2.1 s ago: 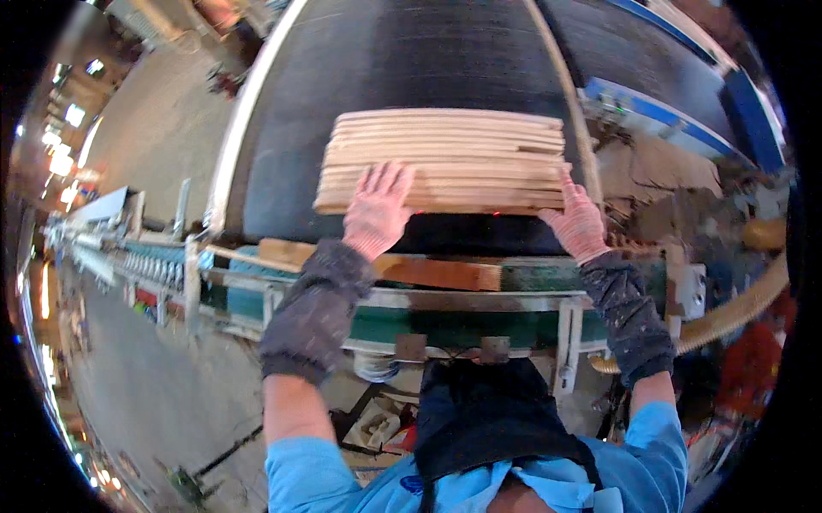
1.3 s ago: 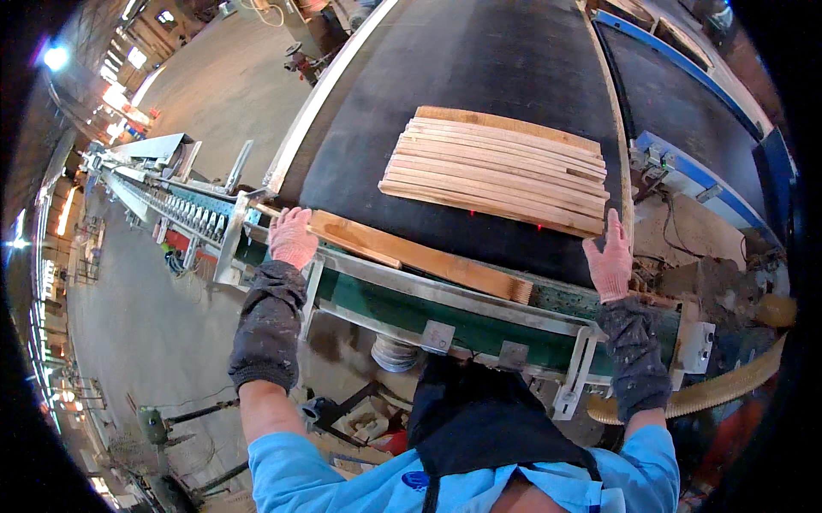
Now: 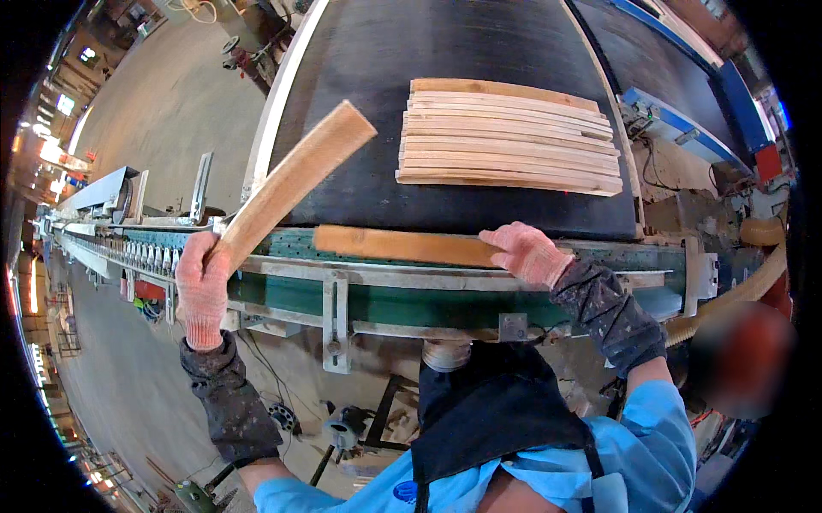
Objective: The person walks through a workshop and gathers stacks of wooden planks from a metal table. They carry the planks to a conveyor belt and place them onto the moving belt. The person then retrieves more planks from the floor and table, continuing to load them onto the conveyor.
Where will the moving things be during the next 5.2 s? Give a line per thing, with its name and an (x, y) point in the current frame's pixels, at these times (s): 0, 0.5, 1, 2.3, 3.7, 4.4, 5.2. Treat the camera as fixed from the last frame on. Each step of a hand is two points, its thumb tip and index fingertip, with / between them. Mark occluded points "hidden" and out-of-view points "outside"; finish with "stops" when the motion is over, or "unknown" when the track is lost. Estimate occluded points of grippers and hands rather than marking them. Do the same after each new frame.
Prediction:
pale wooden plank: (290, 187) (419, 229) (572, 248) (579, 266) (554, 346) (541, 363) (457, 371)
orange-brown wooden plank: (411, 246) (448, 250) (448, 250) (448, 250) hidden hidden hidden
row of wooden planks: (510, 136) (510, 136) (510, 136) (510, 136) (510, 136) (510, 136) (493, 173)
left hand: (221, 254)/(221, 247) (338, 260)/(333, 258) (493, 261)/(492, 244) (533, 263)/(528, 282) (564, 351)/(562, 321) (506, 375)/(503, 343) (436, 383)/(430, 353)
right hand: (496, 259)/(484, 236) (549, 251)/(553, 223) (707, 264)/(708, 261) (694, 257)/(703, 243) (627, 336)/(635, 312) (645, 256)/(644, 225) (514, 161)/(509, 115)

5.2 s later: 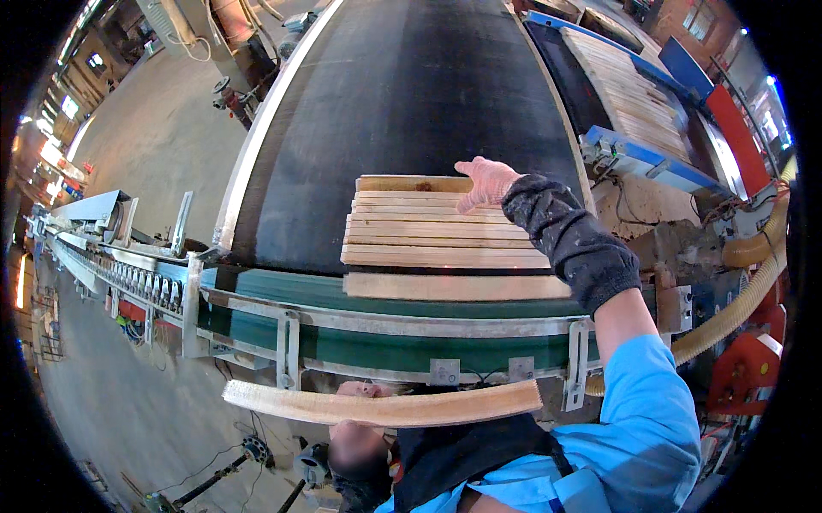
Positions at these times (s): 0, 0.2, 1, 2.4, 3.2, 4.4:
pale wooden plank: (383, 409) (382, 407) (412, 402) (588, 102) (579, 92) (571, 90)
row of wooden planks: (443, 223) (442, 229) (464, 233) (462, 253) stops
left hand: (360, 417)/(363, 391) (363, 404)/(370, 389) (395, 418)/(399, 386) (471, 428)/(477, 417) (513, 403)/(519, 391) (538, 398)/(538, 384)
right hand: (461, 212)/(461, 166) (461, 214)/(462, 172) (506, 247)/(510, 207) (578, 137)/(578, 139) (571, 132)/(573, 134) (553, 130)/(556, 133)

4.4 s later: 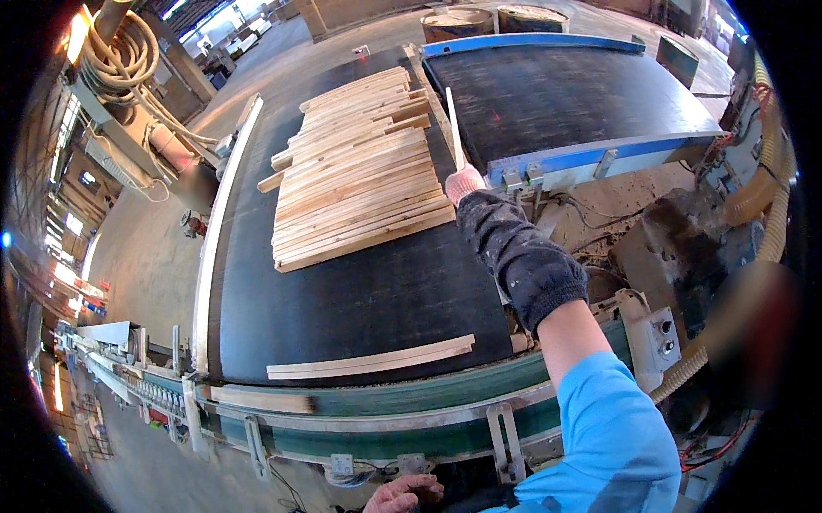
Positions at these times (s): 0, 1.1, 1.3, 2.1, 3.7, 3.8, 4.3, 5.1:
pale wooden plank: (456, 135) (701, 226) (727, 342) (679, 420) (703, 453) (706, 450) (680, 443) (599, 459)
left hand: (410, 498)/(432, 480) outside/(463, 505) outside/(456, 512) outside outside outside outside/(530, 505) outside/(537, 498)
right hand: (451, 189)/(457, 190) (619, 341)/(615, 326) (615, 412)/(621, 378) (582, 462)/(598, 430) (585, 494)/(602, 472) (589, 494)/(605, 471) (596, 479)/(601, 469) (557, 489)/(555, 493)

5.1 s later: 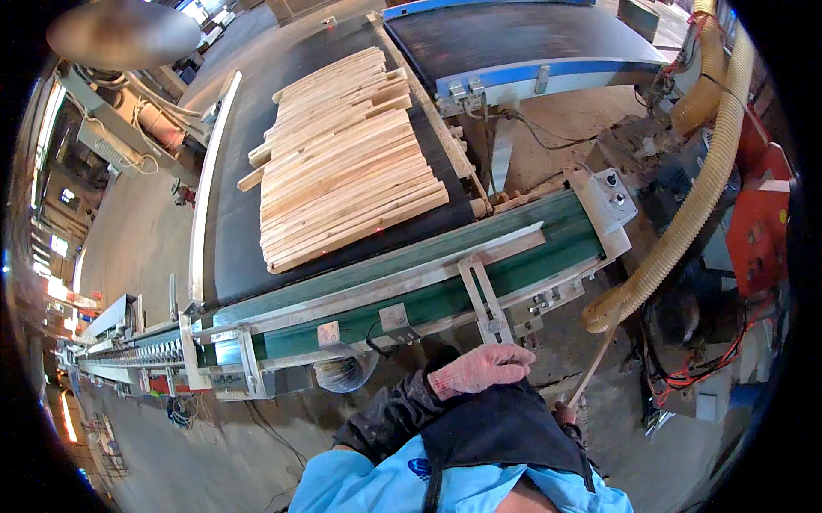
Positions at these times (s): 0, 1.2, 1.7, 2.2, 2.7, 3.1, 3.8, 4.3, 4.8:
pale wooden plank: (595, 362) (586, 352) (584, 353) (582, 353) (580, 354) stops
left hand: (522, 374)/(533, 360) (520, 376)/(530, 362) (517, 380)/(527, 366) (512, 380)/(524, 367) (510, 380)/(522, 365) stops
right hand: (558, 399)/(557, 404) (549, 400)/(552, 405) (542, 408)/(546, 406) (542, 409)/(544, 404) (544, 409)/(544, 400) (543, 409)/(543, 402) (542, 407)/(540, 403) stops

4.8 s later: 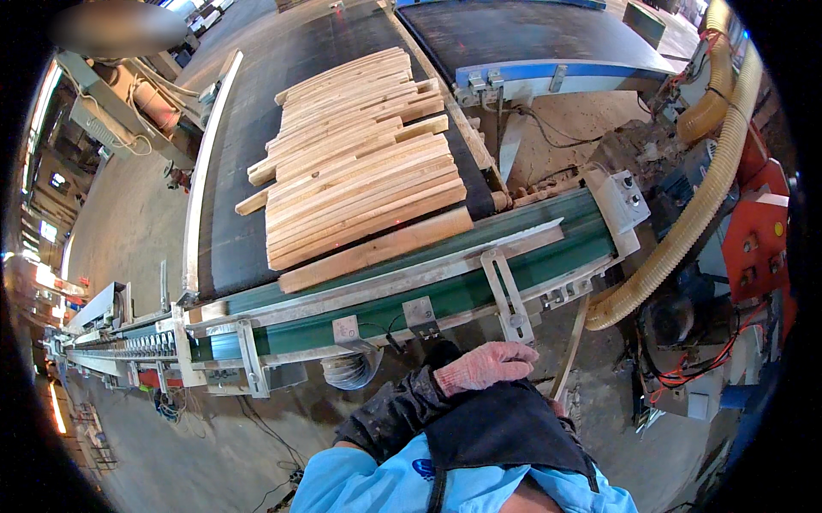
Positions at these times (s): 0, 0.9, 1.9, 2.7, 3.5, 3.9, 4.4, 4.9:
pale wooden plank: (573, 349) (586, 361) (619, 424) (603, 475) (640, 495) (613, 489) (600, 484) (624, 499)
brown wooden plank: hidden (599, 491) (599, 491) (599, 491) (599, 491) (599, 491) (594, 491) (621, 507)
dark-streaked wooden plank: hidden (581, 475) (581, 475) (581, 475) (581, 475) (581, 475) (574, 482) (599, 506)
left hand: (528, 371)/(535, 358) (531, 366)/(541, 356) (699, 395)/(687, 399) (705, 459)/(696, 461) (637, 490)/(640, 486) (616, 478)/(621, 473) (606, 470)/(610, 468) (628, 497)/(621, 496)
right hand: (536, 403)/(539, 399) (539, 413)/(543, 402) (590, 416)/(586, 416) (605, 456)/(594, 455) (637, 489)/(635, 486) (592, 468)/(580, 466) (584, 463)/(571, 466) (603, 497)/(594, 499)

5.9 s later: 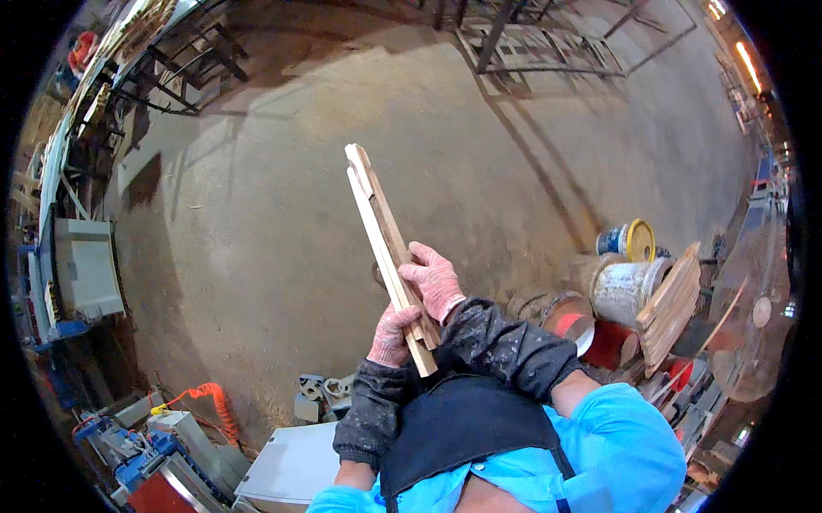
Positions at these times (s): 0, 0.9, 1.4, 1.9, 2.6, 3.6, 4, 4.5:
pale wooden plank: (384, 267) (199, 134) (147, 156) (113, 177) (85, 199) (78, 146) (72, 133) (66, 128)
brown wooden plank: (389, 250) (203, 122) (151, 147) (121, 163) (86, 164) (83, 141) (79, 131) (70, 127)
dark-streaked wooden plank: (402, 250) (220, 120) (164, 135) (117, 154) (83, 156) (79, 136) (76, 126) (68, 123)
left hand: (416, 310)/(421, 290) (204, 164)/(234, 152) (156, 167)/(178, 152) (123, 176)/(131, 180) (91, 190)/(98, 195) (80, 148)/(85, 147) (76, 131)/(79, 130) (70, 121)/(71, 122)
right hand: (406, 266)/(414, 245) (215, 127)/(233, 122) (163, 135)/(169, 135) (114, 163)/(119, 166) (88, 154)/(87, 169) (77, 142)/(83, 140) (78, 136)/(82, 127) (80, 118)/(81, 110)

